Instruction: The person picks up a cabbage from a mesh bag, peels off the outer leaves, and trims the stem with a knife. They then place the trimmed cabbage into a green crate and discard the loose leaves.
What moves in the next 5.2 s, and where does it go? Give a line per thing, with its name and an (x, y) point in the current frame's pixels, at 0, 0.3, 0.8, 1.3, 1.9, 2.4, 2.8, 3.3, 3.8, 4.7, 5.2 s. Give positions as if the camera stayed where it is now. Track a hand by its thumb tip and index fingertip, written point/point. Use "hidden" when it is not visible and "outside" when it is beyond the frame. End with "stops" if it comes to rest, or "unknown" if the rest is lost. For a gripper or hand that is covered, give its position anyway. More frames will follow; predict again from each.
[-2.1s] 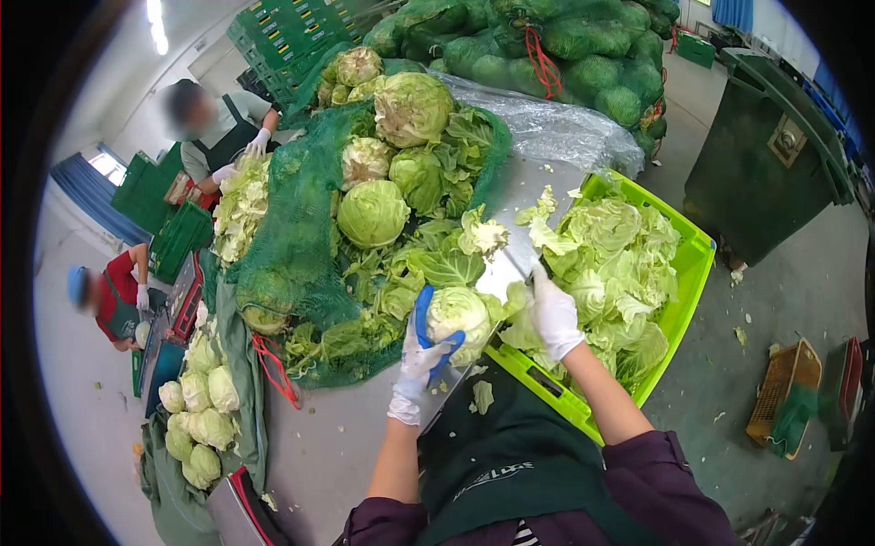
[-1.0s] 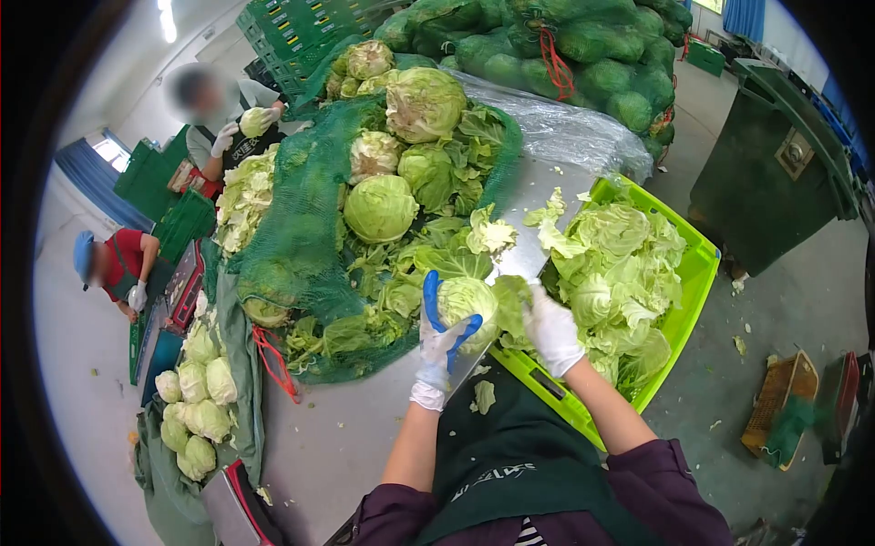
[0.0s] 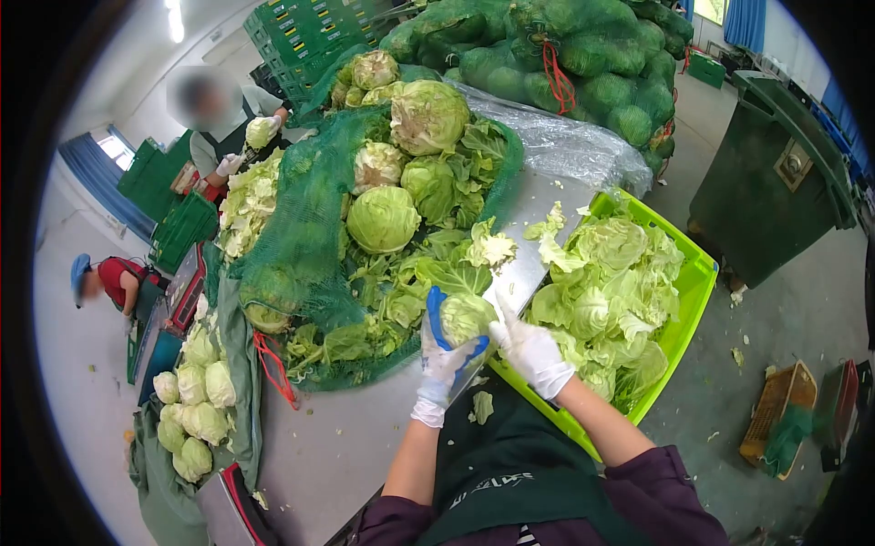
pale green cabbage: (465, 319) (473, 331) (488, 330) (504, 333) (493, 301) (516, 291) (507, 300) (491, 309) (490, 313) (463, 325) (460, 325)
knife with steel blade: (499, 306) (500, 305) (502, 304) (540, 293) (505, 294) (535, 280) (555, 258) (507, 267) (547, 276) (484, 310) (490, 304)
left hand: (479, 344)/(435, 294) (489, 359)/(443, 307) (505, 361)/(459, 309) (511, 366)/(479, 311) (506, 326)/(477, 273) (533, 305)/(515, 256) (515, 321)/(493, 277) (513, 339)/(493, 285) (503, 345)/(476, 290) (434, 324)/(446, 296) (445, 335)/(431, 304)
right hand: (494, 326)/(501, 290) (525, 289)/(526, 283) (515, 319)/(517, 295) (540, 301)/(536, 302) (523, 316)/(536, 287) (539, 291)/(549, 283) (559, 264)/(563, 283) (496, 299)/(516, 281) (524, 295)/(543, 285) (484, 324)/(502, 296) (483, 333)/(500, 314)

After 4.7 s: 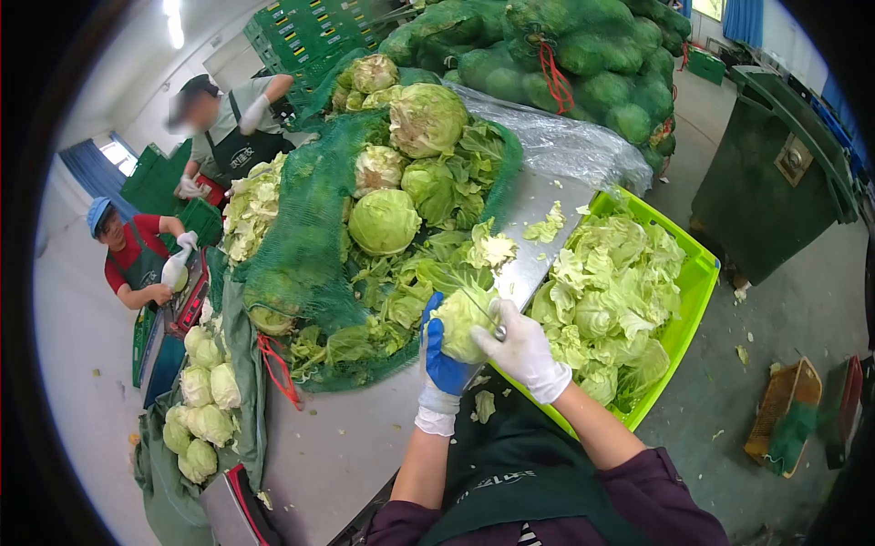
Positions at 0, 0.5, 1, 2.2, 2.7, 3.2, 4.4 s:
pale green cabbage: (462, 325) (459, 325) (453, 327) (453, 329) (454, 335) (453, 338) (444, 330)
knife with steel blade: (483, 310) (488, 304) (558, 257) (492, 313) (511, 293) (540, 263) hidden
left hand: (433, 324)/(445, 296) (443, 334)/(430, 304) (412, 332)/(426, 304) (418, 339)/(415, 308) (420, 337)/(420, 313) (421, 335)/(423, 310) (396, 340)/(426, 311)
right hand: (483, 323)/(500, 296) (482, 332)/(499, 313) (532, 291)/(549, 266) (478, 342)/(499, 304) (528, 309)/(525, 281) (552, 295)/(548, 265) (500, 338)/(508, 316)

